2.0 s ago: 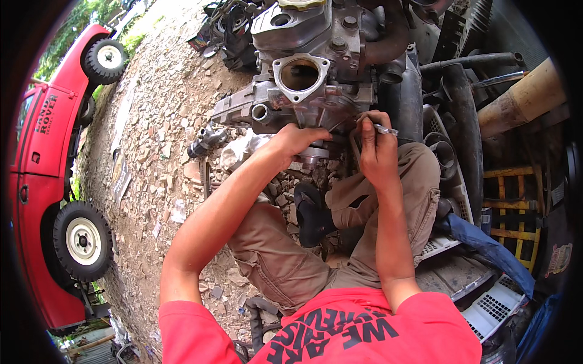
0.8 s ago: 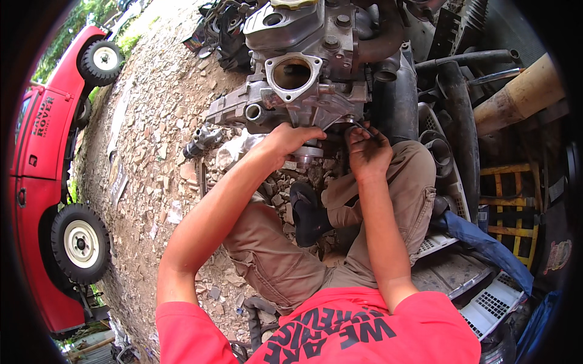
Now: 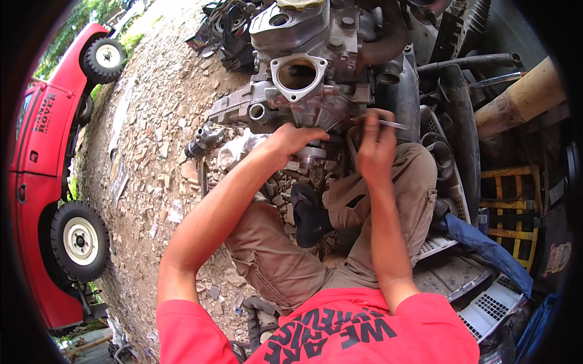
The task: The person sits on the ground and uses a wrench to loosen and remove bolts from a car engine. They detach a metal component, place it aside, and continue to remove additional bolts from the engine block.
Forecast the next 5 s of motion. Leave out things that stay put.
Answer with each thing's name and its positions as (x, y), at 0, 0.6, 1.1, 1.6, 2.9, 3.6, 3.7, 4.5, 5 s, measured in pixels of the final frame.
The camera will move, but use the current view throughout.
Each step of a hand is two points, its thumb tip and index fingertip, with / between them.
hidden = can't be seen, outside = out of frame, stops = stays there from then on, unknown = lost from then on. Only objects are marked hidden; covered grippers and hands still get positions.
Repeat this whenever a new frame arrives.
silver combination wrench: (380, 122) (371, 122) (359, 140) stops
right hand: (370, 118)/(366, 118) (372, 114)/(360, 121) (358, 113)/(347, 132) (353, 115)/(347, 126) (357, 113)/(346, 128) (352, 115)/(347, 127) (353, 116)/(347, 126) (355, 116)/(347, 126) (359, 116)/(348, 125)

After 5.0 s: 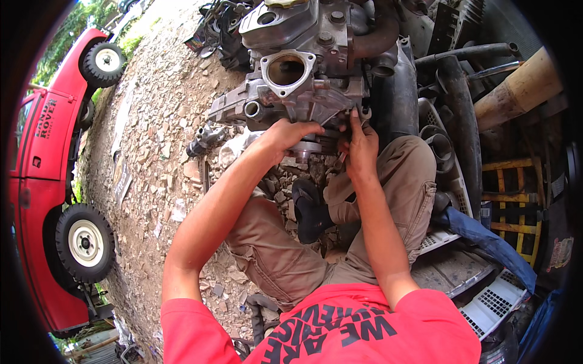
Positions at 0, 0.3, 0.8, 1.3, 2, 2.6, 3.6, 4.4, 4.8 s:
silver combination wrench: (355, 135) (355, 135) (354, 136) (355, 137) (351, 138) (349, 143) (348, 145) stops
long steel bolt: hidden hidden (350, 116) (349, 118) (348, 119) (348, 121) (347, 123) (348, 126) (348, 128)
right hand: (355, 110)/(345, 119) (354, 112)/(346, 121) (354, 111)/(346, 120) (356, 114)/(350, 122) (354, 119)/(346, 122) stops

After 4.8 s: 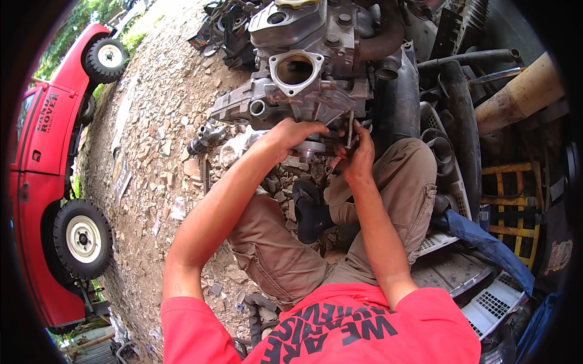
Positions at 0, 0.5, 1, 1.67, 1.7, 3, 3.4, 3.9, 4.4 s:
silver combination wrench: (349, 147) (348, 148) (347, 148) (347, 147) (348, 147) (344, 155) (340, 156) (312, 171) (329, 176)
gray metal water pump: (310, 115) (309, 115) (309, 115) (309, 116) (309, 116) (311, 116) (316, 128) (287, 163) (267, 204)
long steel bolt: (351, 129) (350, 129) (352, 130) (352, 130) (352, 130) (353, 138) (339, 149) (321, 164) (321, 176)
left hand: (327, 130)/(320, 131) (327, 130)/(319, 133) (326, 130)/(319, 133) (326, 130)/(318, 135) (326, 130)/(319, 135) (327, 133)/(321, 133) (328, 150)/(323, 149) (297, 187)/(297, 174) (283, 229)/(279, 196)
right hand: (358, 123)/(347, 128) (358, 123)/(346, 124) (358, 122)/(345, 122) (359, 120)/(346, 121) (359, 120)/(346, 121) (359, 131)/(350, 130) (354, 135)/(345, 133) (331, 150)/(321, 144) (331, 170)/(317, 177)

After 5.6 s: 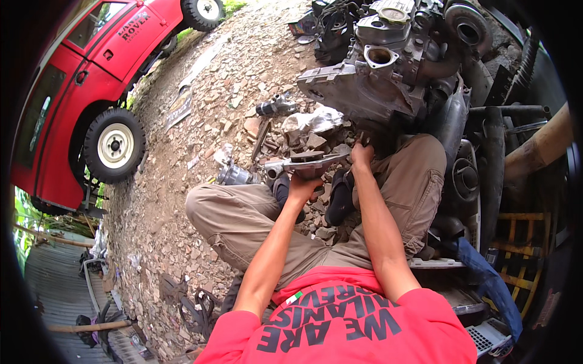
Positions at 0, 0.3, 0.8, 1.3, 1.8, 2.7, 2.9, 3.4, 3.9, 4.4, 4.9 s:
silver combination wrench: (361, 144) (344, 155) (346, 165) (335, 178) (323, 164) (331, 132) (348, 114) (341, 166) (328, 163) hidden hidden
gray metal water pump: (305, 167) (297, 198) (303, 176) (304, 180) (298, 181) (298, 179) (298, 179) (298, 179) (299, 181) stops
left hand: (322, 183)/(319, 179) (310, 207)/(308, 210) (310, 175)/(310, 181) (297, 178)/(296, 181) (303, 181)/(302, 183) (314, 123)/(317, 124) (321, 104)/(324, 101) (290, 147)/(288, 148) (289, 181)/(285, 183) (284, 189)/(277, 188) (283, 184)/(276, 182)
right hand: (360, 138)/(362, 142) (339, 149)/(342, 152) (340, 161)/(343, 160) (328, 179)/(330, 182) (319, 162)/(319, 164) (343, 130)/(342, 132) (355, 122)/(357, 120) (343, 166)/(351, 163) (322, 163)/(323, 163) (303, 176)/(311, 173) (296, 188)/(306, 178)

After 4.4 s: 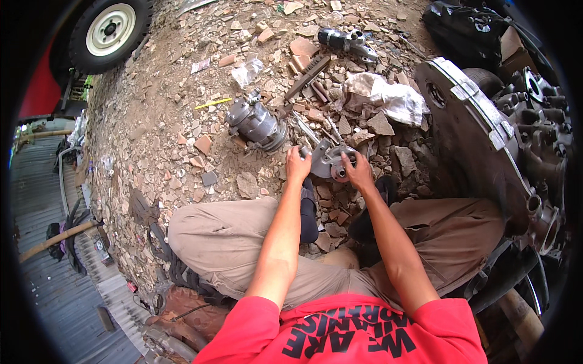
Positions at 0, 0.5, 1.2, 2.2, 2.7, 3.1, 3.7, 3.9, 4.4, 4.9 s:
silver combination wrench: hidden hidden hidden hidden hidden (387, 160) (383, 125) (395, 128) (511, 248) (533, 229)
gray metal water pump: (331, 161) (332, 157) (327, 165) (312, 161) (319, 165) (337, 168) (343, 164) stops
long steel bolt: (333, 128) (333, 128) (333, 128) (327, 142) (348, 157) (358, 159) (375, 163) stops
left hand: (311, 154)/(302, 145) (311, 145)/(303, 137) (319, 159)/(304, 153) (302, 162)/(286, 150) (313, 165)/(303, 150) (329, 154)/(318, 139) (374, 117)/(370, 106) (366, 117)/(358, 98) (498, 191)/(501, 181) (552, 214)/(557, 207)
right hand: (344, 155)/(352, 152) (329, 167)/(344, 156) (327, 174)/(340, 162) (345, 163)/(340, 152) (359, 158)/(362, 154) (381, 155)/(386, 154) (381, 137)/(379, 135) (392, 139)/(388, 138) (504, 260)/(511, 248) (529, 241)/(530, 230)

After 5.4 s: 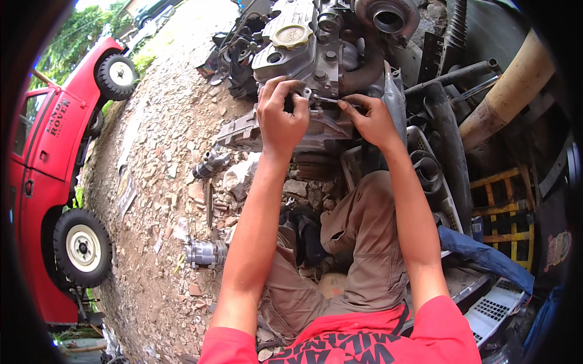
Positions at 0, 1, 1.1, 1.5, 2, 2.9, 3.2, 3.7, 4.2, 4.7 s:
silver combination wrench: (333, 101) (334, 99) (333, 97) (353, 84) (320, 80) (360, 95) (349, 120) (337, 129) (336, 133) (337, 134)
left hand: (298, 94)/(300, 86) (302, 81)/(294, 83) (301, 82)/(294, 84) (300, 81)/(296, 84) (295, 79)/(298, 80) (306, 89)/(304, 84) (312, 102)/(310, 89) stops
right hand: (341, 106)/(343, 103) (340, 103)/(349, 100) (338, 101)/(350, 97) (339, 79)/(346, 81) (317, 80)/(315, 78) (375, 81)/(360, 92) (349, 88)/(339, 106) (324, 107)/(318, 113) (328, 105)/(324, 108) (334, 106)/(329, 109)

